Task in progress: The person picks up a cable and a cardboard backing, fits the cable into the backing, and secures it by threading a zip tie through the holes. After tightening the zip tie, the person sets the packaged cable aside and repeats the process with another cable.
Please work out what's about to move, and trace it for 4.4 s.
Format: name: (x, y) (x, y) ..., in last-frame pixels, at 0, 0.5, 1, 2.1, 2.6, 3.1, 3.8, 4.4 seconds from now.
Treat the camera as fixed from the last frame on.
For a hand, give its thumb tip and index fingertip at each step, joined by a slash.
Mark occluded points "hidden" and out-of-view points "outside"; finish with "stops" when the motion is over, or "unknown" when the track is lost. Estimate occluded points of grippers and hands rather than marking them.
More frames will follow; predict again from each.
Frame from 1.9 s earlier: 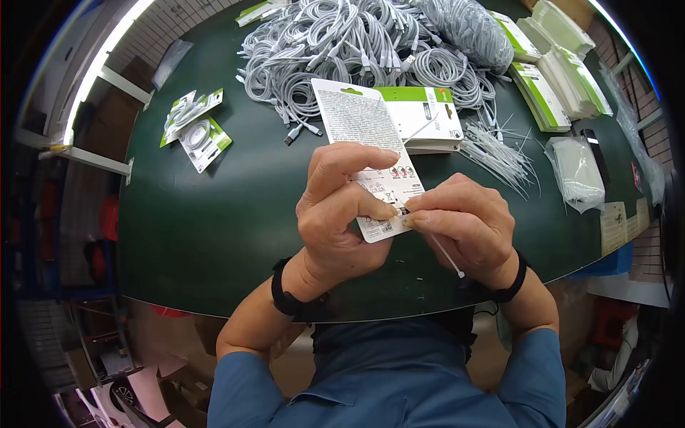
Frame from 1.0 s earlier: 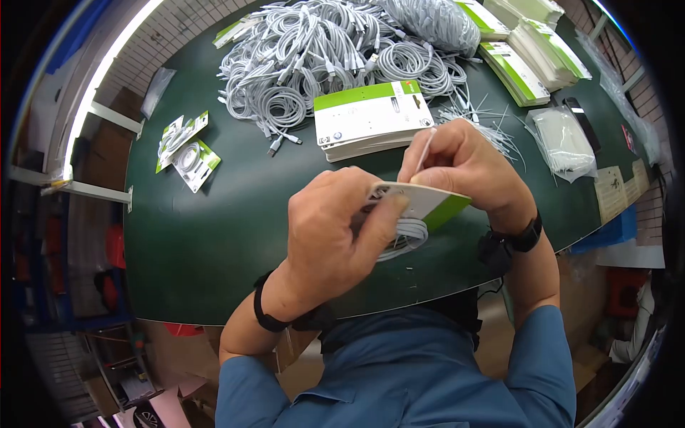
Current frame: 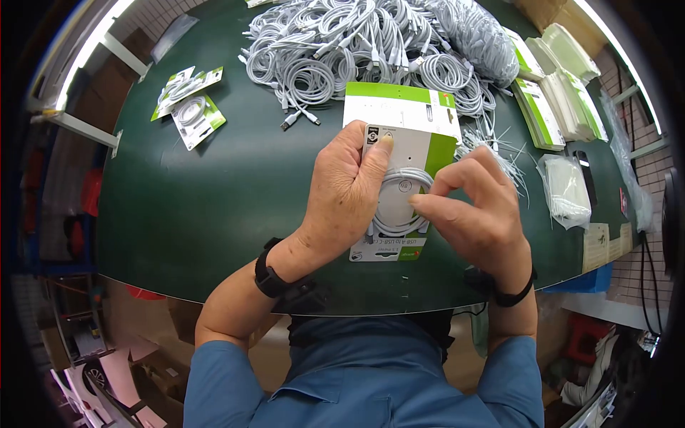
green and white cardboard backing: (400, 193) (408, 191) (418, 164) (406, 166) (419, 181) stops
coiled white USB cable: (400, 201) (406, 202) (421, 180) (411, 178) (416, 194) stops
white zip tie: (413, 200) (411, 196) (422, 194) (418, 196) (439, 176) (425, 169) (427, 174) (433, 175)
left hand: (387, 140)/(396, 144) (407, 164)/(404, 141) (406, 163)/(401, 128) (397, 157)/(394, 131) (409, 173)/(408, 143) stops
right hand: (434, 210)/(425, 200) (422, 195)/(419, 182) (427, 212)/(426, 200) (410, 223)/(426, 215) (427, 183)/(444, 174) (436, 181)/(429, 164) (431, 184)/(431, 174) (434, 175)/(440, 167)

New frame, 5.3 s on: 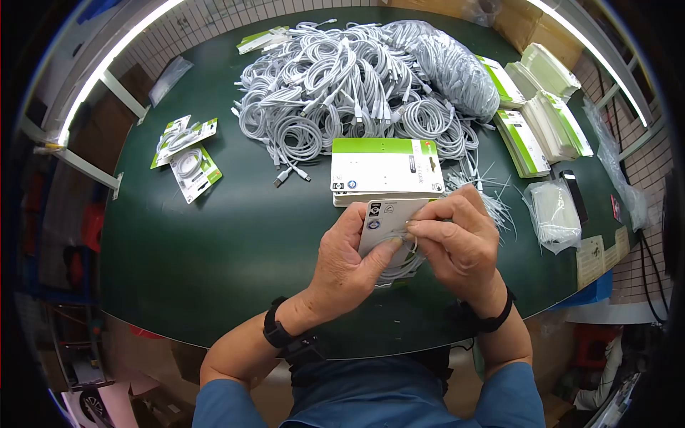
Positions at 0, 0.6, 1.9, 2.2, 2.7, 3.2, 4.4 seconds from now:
green and white cardboard backing: (398, 238) (412, 244) (445, 264) (432, 267) (384, 240) (405, 223) (163, 171)
coiled white USB cable: (399, 257) (415, 258) (446, 276) (433, 277) (387, 243) (405, 219) (156, 174)
white zip tie: (413, 240) (412, 240) (411, 256) (406, 252) (375, 201) (403, 186) hidden
left hand: (395, 241)/(392, 214) (396, 241)/(395, 210) (407, 264)/(404, 230) (415, 266)/(400, 233) (378, 202)/(361, 173) (403, 256)/(418, 243) (196, 176)/(211, 178)
right hand: (414, 236)/(414, 227) (423, 237)/(423, 224) (412, 215)/(434, 216) (409, 211)/(428, 211) (395, 226)/(390, 205) (426, 207)/(413, 195) (380, 243)/(372, 226)

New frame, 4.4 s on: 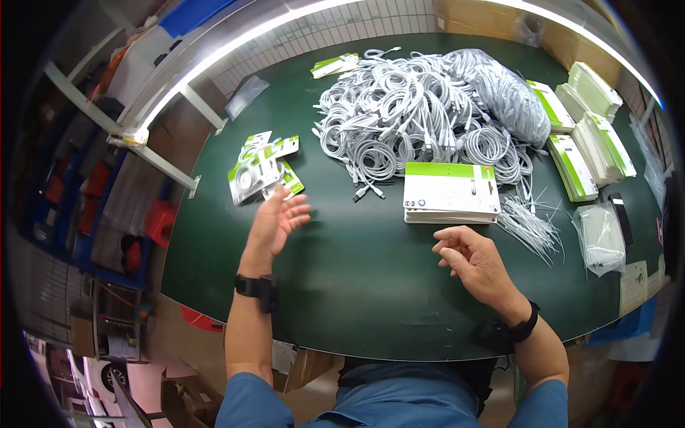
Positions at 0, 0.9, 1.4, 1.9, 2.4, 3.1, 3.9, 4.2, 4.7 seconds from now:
coiled white USB cable: (375, 158) (346, 169) (439, 187) (466, 199) (491, 202) (448, 202) (433, 252) stops
left hand: (283, 184)/(295, 188) (341, 164)/(338, 153) (443, 200)/(437, 179) (468, 239)/(485, 227) (446, 221)/(454, 209) (402, 181)/(418, 162) (432, 241)/(438, 218) (422, 220)/(435, 232) (428, 221)/(439, 223)
right hand: (442, 252)/(436, 238) (439, 262)/(434, 257) (462, 251)/(440, 241) (495, 225)/(460, 211) (530, 195)/(506, 203) (492, 202)/(470, 213) (452, 247)/(440, 263) (437, 257)/(431, 267) (437, 249)/(436, 259)

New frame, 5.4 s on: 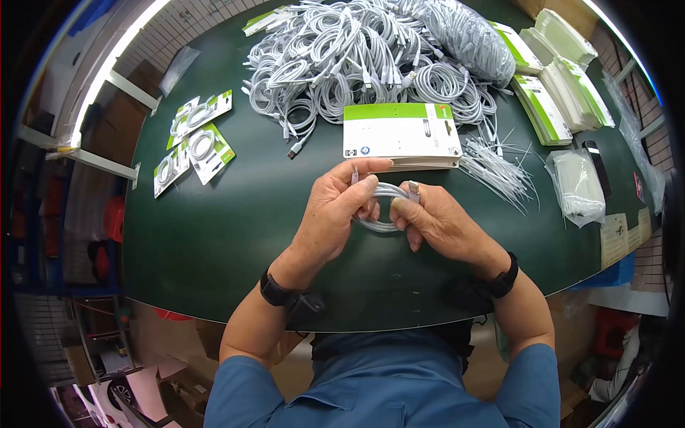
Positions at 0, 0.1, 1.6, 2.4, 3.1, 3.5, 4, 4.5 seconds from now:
coiled white USB cable: (382, 207) (384, 201) (392, 219) (391, 207) (433, 163) (430, 184) (444, 213) (449, 218)
left hand: (369, 174)/(389, 167) (368, 169)/(390, 164) (386, 196)/(400, 194) (383, 184)/(389, 164) (446, 208)/(471, 161) (437, 222)/(452, 209) (436, 241)/(447, 226) (435, 250)/(458, 246)
right hand: (395, 196)/(400, 222) (399, 190)/(402, 218) (403, 213)/(407, 239) (403, 197)/(408, 226) (454, 159)/(438, 166) (454, 174)/(435, 147) (438, 262)/(440, 220) (463, 252)/(459, 226)

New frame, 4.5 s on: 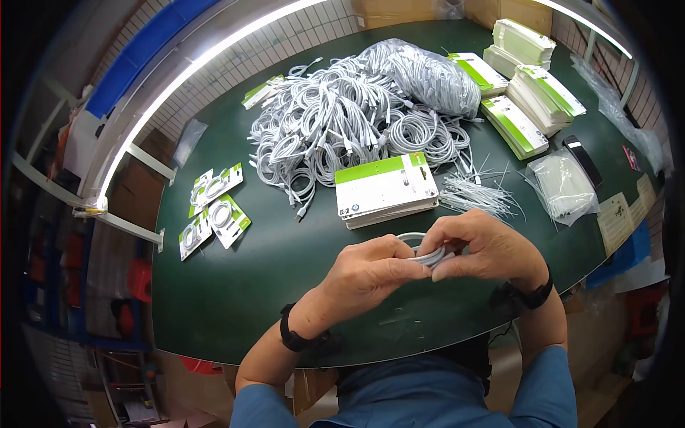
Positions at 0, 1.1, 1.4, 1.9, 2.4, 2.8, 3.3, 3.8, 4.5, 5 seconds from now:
coiled white USB cable: (417, 250) (450, 171) (451, 162) (392, 222) (396, 208) (375, 254) (378, 228) (377, 236) stops
green and white cardboard backing: (385, 184) (395, 184) (390, 177) (389, 256) (372, 256) (371, 278) (371, 237) (373, 242) stops
left hand: (413, 278)/(427, 271) (393, 219)/(393, 156) (385, 196)/(383, 164) (388, 263)/(391, 253) (388, 296)/(384, 278) (356, 281)/(376, 272) (373, 260)/(387, 244) (377, 249)/(383, 240) (370, 241)/(371, 233) (370, 241)/(376, 237)
right hand: (434, 275)/(428, 255) (454, 195)/(451, 181) (456, 190)/(455, 175) (401, 250)/(398, 235) (400, 239)/(398, 225) (393, 281)/(382, 274) (395, 261)/(387, 250) (391, 269)/(383, 256) (388, 278)/(377, 257) (390, 267)/(383, 252)

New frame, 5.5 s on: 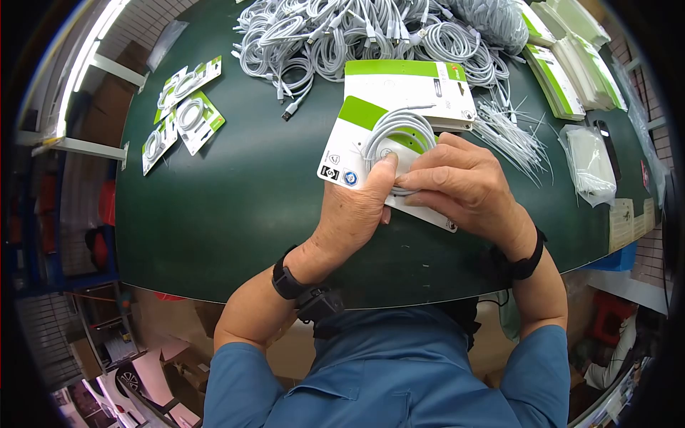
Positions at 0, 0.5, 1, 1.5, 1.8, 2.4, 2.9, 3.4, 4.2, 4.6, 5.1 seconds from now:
coiled white USB cable: (400, 152) (400, 149) (403, 152) (438, 121) (470, 116) (463, 114) (452, 116) (451, 120) (450, 124) (446, 128) (437, 134)
green and white cardboard backing: (393, 160) (394, 157) (396, 156) (423, 122) (460, 115) (457, 115) (439, 118) (441, 123) (442, 128) (438, 133) (431, 136)
left hand: (392, 158)/(392, 148) (389, 153)/(390, 138) (388, 162)/(391, 155) (417, 129)/(417, 117) (456, 122)/(447, 105) (457, 112)/(451, 112) (449, 121)/(445, 114) (444, 120)/(442, 108) (449, 132)/(442, 117) (444, 129)/(439, 116) (432, 132)/(429, 119)
right hand: (413, 200)/(408, 181) (411, 195)/(408, 179) (413, 196)/(412, 182) (458, 193)/(470, 167) (474, 185)/(491, 161) (461, 168)/(472, 146) (450, 167)/(459, 149) (467, 168)/(463, 150) (463, 171)/(464, 146) (453, 173)/(465, 155) (451, 181)/(450, 155)

